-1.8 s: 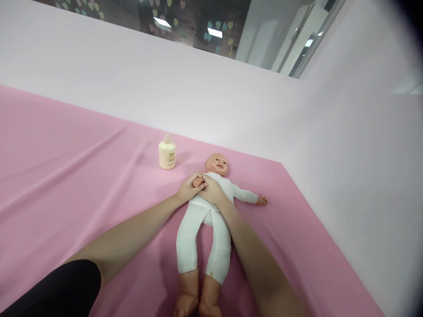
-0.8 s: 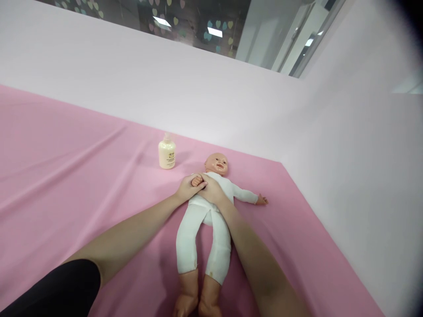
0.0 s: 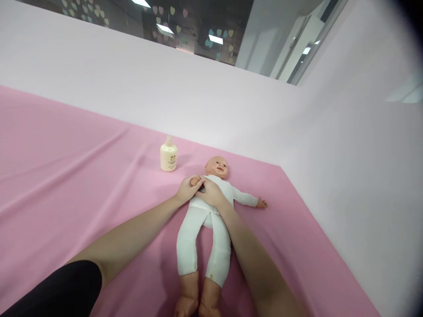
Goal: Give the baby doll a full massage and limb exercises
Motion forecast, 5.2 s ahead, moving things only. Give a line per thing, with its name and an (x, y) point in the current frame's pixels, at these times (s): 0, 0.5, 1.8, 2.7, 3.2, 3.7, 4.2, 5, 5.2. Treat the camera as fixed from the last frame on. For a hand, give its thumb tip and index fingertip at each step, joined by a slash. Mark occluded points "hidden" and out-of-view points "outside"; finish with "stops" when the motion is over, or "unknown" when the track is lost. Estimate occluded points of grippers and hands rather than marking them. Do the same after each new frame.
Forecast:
left hand: (203, 180)/(200, 184) (191, 170)/(189, 173) (184, 207)/(187, 206) (200, 299)/(218, 273) outside/(222, 291) (194, 290)/(219, 273) (194, 290)/(218, 263) (194, 281)/(217, 271) (196, 274)/(217, 270)
right hand: (196, 191)/(195, 184) (197, 187)/(194, 180) (221, 228)/(216, 210) outside/(184, 277) outside/(192, 315) outside/(189, 299) outside/(195, 314) outside/(189, 310) outside/(193, 302)

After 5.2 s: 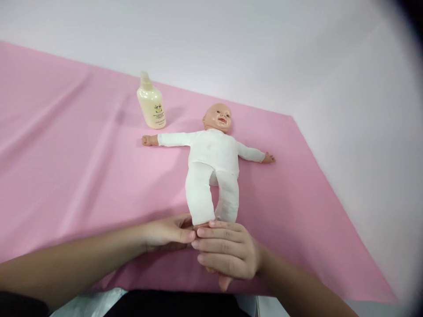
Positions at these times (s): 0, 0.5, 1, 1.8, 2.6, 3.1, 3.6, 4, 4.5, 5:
left hand: (198, 241)/(222, 229) (198, 215)/(223, 223) (197, 212)/(221, 218) (197, 221)/(215, 224) unknown
right hand: (207, 302)/(197, 259) (203, 285)/(197, 255) (205, 265)/(191, 244) (200, 268)/(192, 255) (197, 254)/(184, 245) (192, 253)/(181, 239) (202, 255)/(193, 241) (197, 255)/(208, 239) (219, 232)/(220, 237) (223, 226)/(218, 231)

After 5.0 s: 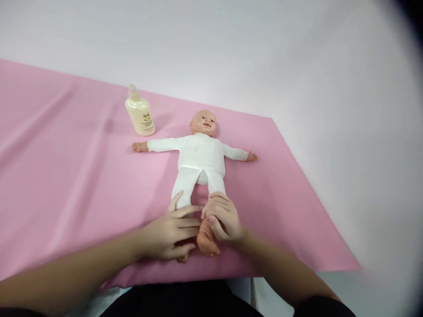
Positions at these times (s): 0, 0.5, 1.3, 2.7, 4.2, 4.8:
left hand: (193, 246)/(206, 237) (192, 237)/(207, 235) (188, 232)/(199, 235) (184, 230)/(198, 225) (189, 245)/(202, 243) (192, 252)/(210, 244)
right hand: (210, 217)/(206, 223) (197, 246)/(189, 222) (197, 243)/(207, 228) (203, 219)/(195, 214) (200, 243)/(201, 233) (203, 258)/(204, 247)

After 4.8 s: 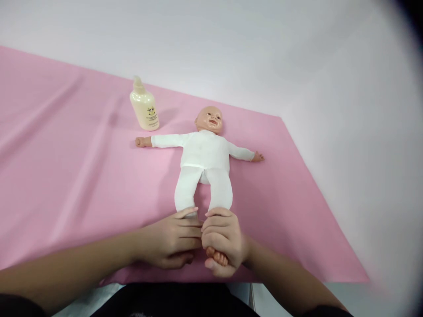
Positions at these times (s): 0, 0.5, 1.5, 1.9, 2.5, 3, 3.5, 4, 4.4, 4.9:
left hand: (193, 255)/(212, 249) (194, 255)/(209, 251) (185, 223)/(198, 224) (188, 228)/(199, 231) (189, 230)/(199, 233) (191, 239)/(201, 242) (193, 249)/(208, 248) (191, 250)/(204, 249) (191, 255)/(200, 258) (191, 254)/(206, 257)
right hand: (206, 265)/(207, 253) (197, 258)/(184, 248) (210, 220)/(206, 222) (198, 232)/(209, 225) (199, 256)/(207, 232) (199, 247)/(204, 240) (201, 277)/(204, 246) (204, 273)/(200, 244) (205, 264)/(201, 246) (209, 265)/(197, 245)

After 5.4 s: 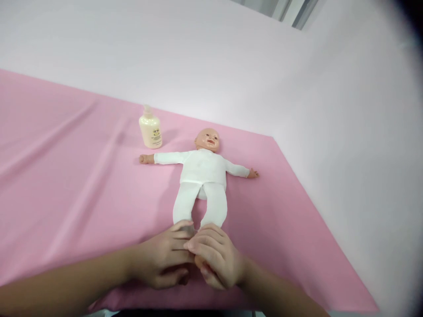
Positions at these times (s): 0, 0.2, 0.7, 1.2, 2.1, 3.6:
left hand: (187, 270)/(200, 270) (187, 268)/(203, 269) (188, 270)/(198, 273) (189, 273)/(196, 276) (186, 271)/(189, 276) (210, 138)/(198, 134)
right hand: (201, 269)/(186, 250) (200, 267)/(185, 255) (200, 265)/(183, 257) (203, 262)/(184, 258) (195, 276)/(183, 276) (209, 201)/(227, 179)

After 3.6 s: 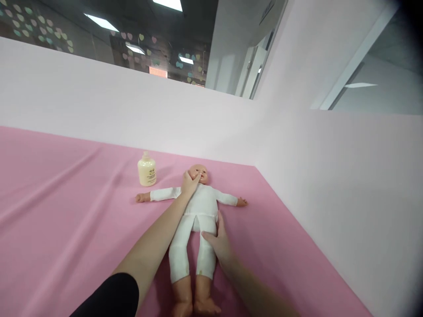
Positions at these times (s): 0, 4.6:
left hand: (199, 174)/(189, 171) (184, 196)/(186, 192)
right hand: (201, 233)/(217, 209) (227, 213)/(229, 203)

